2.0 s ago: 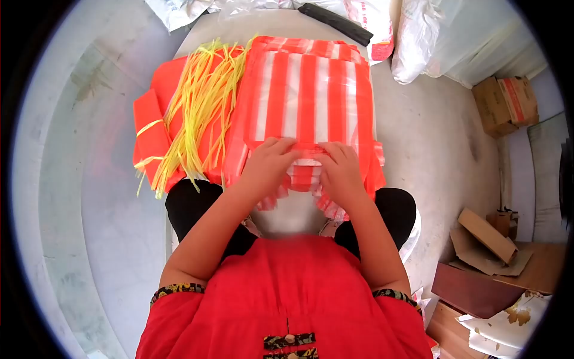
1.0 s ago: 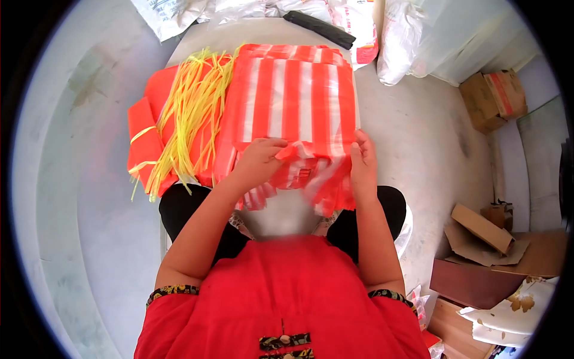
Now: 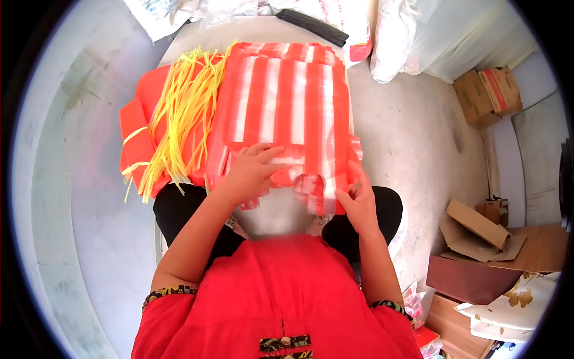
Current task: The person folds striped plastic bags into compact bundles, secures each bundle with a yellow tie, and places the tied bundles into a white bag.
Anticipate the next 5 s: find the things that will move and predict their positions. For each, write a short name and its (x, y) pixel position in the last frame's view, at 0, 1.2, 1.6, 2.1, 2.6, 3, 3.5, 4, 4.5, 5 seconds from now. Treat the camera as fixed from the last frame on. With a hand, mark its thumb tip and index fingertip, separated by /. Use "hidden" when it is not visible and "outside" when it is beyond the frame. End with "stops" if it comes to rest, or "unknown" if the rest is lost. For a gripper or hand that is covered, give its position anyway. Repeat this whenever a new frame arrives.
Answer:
red and white striped plastic bag bundle: (287, 111) (286, 107) (285, 106) (284, 104) (284, 104) (283, 104) (275, 125) (279, 125) stops
left hand: (265, 177)/(286, 164) (264, 174)/(281, 165) (269, 157)/(272, 149) (272, 163)/(276, 148) (264, 155)/(275, 143) (256, 150)/(267, 137) (238, 152)/(234, 146) (235, 142)/(228, 142) (242, 160)/(241, 137) (234, 159)/(242, 144)
right hand: (338, 191)/(349, 162) (293, 156)/(287, 143) (297, 178)/(291, 170) (296, 168)/(289, 154) (301, 159)/(291, 145) (304, 153)/(293, 140) (302, 149)/(308, 148) (310, 145)/(316, 139) (314, 176)/(311, 153) (332, 164)/(320, 148)

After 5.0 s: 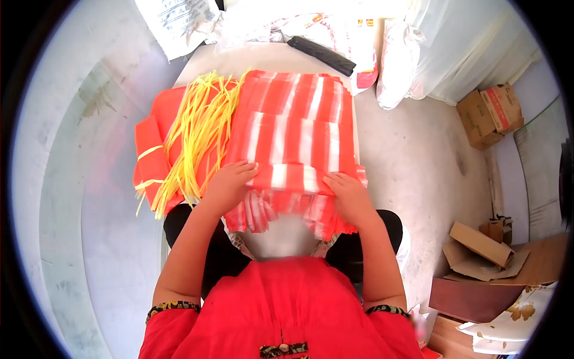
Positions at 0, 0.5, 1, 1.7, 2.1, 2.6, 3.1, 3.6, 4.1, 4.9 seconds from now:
red and white striped plastic bag bundle: (291, 153) (296, 159) (296, 157) (294, 165) (292, 163) (299, 158) (303, 189) (305, 191) (294, 172) (280, 167)
left hand: (247, 185)/(255, 171) (248, 150)/(242, 147) (268, 171)/(267, 149) (254, 165)/(256, 153) (281, 180)/(289, 146) (256, 169)/(260, 156) (282, 223)/(279, 211) (285, 223)/(283, 212) (261, 189)/(260, 171) (233, 173)/(239, 162)
right hand: (338, 192)/(327, 177) (345, 155)/(348, 151) (329, 172)/(332, 155) (343, 173)/(336, 163) (301, 178)/(297, 150) (357, 161)/(347, 150) (300, 213)/(299, 199) (343, 157)/(349, 143) (334, 142)/(336, 133) (332, 139)/(329, 139)

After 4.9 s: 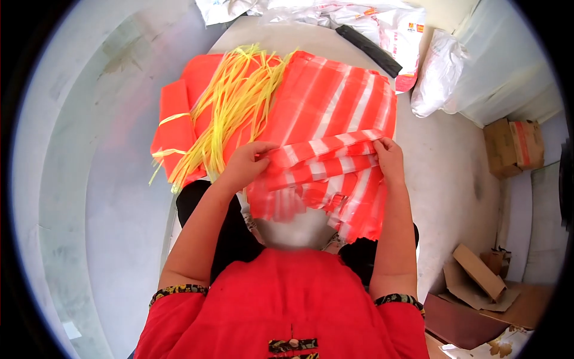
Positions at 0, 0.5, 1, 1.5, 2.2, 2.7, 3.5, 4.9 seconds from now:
red and white striped plastic bag bundle: (319, 160) (323, 156) (322, 148) (323, 149) (324, 145) (324, 144) (334, 155) (349, 183)
left hand: (269, 157)/(277, 147) (267, 149)/(266, 149) (267, 144)/(269, 145) (265, 144)/(268, 148) (257, 145)/(260, 141) (299, 178)/(305, 144) (300, 164)/(314, 142) (329, 211)/(333, 203)
right hand: (376, 141)/(372, 141) (378, 139)/(370, 133) (375, 135)/(367, 127) (377, 129)/(373, 125) (391, 120)/(390, 116) (330, 174)/(328, 143) (361, 160)/(361, 139) (353, 209)/(352, 199)

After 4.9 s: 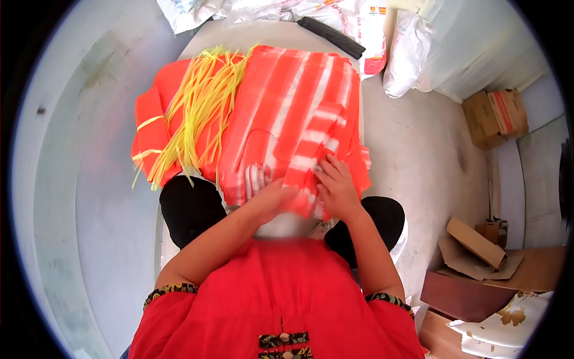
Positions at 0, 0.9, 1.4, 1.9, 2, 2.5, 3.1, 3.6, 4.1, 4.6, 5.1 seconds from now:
right hand: (322, 182)/(319, 172) (254, 192)/(232, 169) (284, 204)/(275, 186) (280, 254)/(264, 235) (278, 270)/(264, 261) (289, 266)/(288, 269) (307, 238)/(298, 234) (249, 248)/(243, 235) (367, 192)/(355, 181) (326, 173)/(329, 154) (307, 157)/(322, 140)

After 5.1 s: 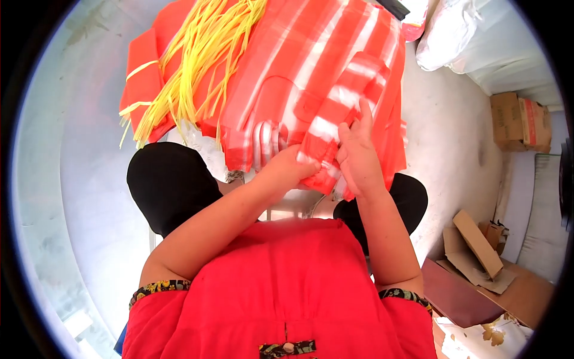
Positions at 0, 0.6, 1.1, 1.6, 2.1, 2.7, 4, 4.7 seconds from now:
red and white striped plastic bag bundle: (343, 117) (340, 118) (347, 120) (352, 130) (350, 130) (355, 122) (369, 123) (375, 94)
yellow tie strip: hidden hidden hidden hidden hidden hidden (311, 99) (330, 67)
left hand: (320, 164)/(319, 155) (317, 166)/(317, 155) (318, 163)/(321, 153) (338, 180)/(343, 169) (340, 189)/(342, 182) (275, 135)/(278, 138) (333, 108)/(356, 128) (373, 77)/(365, 74)
right hand: (341, 123)/(360, 103) (350, 67)/(373, 42) (342, 116)/(335, 94) (348, 135)/(384, 108) (343, 141)/(377, 109) (353, 128)/(385, 99) (376, 126)/(397, 104) (382, 100)/(402, 74)

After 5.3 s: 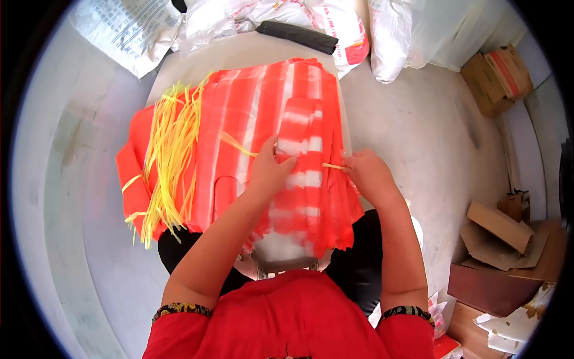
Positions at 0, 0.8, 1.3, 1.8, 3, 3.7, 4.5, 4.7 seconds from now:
yellow tie strip: (326, 165) (282, 136) (276, 149) (281, 153) (286, 158) (288, 160) (288, 157) (296, 154)
left hand: (293, 158)/(277, 137) (274, 154)/(273, 145) (260, 168)/(257, 159) (277, 163)/(274, 151) (274, 154)/(273, 162) (275, 161)/(263, 172) (277, 157)/(280, 151) (286, 162)/(288, 153)
right hand: (353, 167)/(350, 166) (302, 151)/(294, 142) (294, 153)/(291, 146) (282, 156)/(285, 157) (298, 153)/(298, 153) (302, 157)/(305, 158) (287, 161)/(294, 164) (288, 160)/(293, 163)

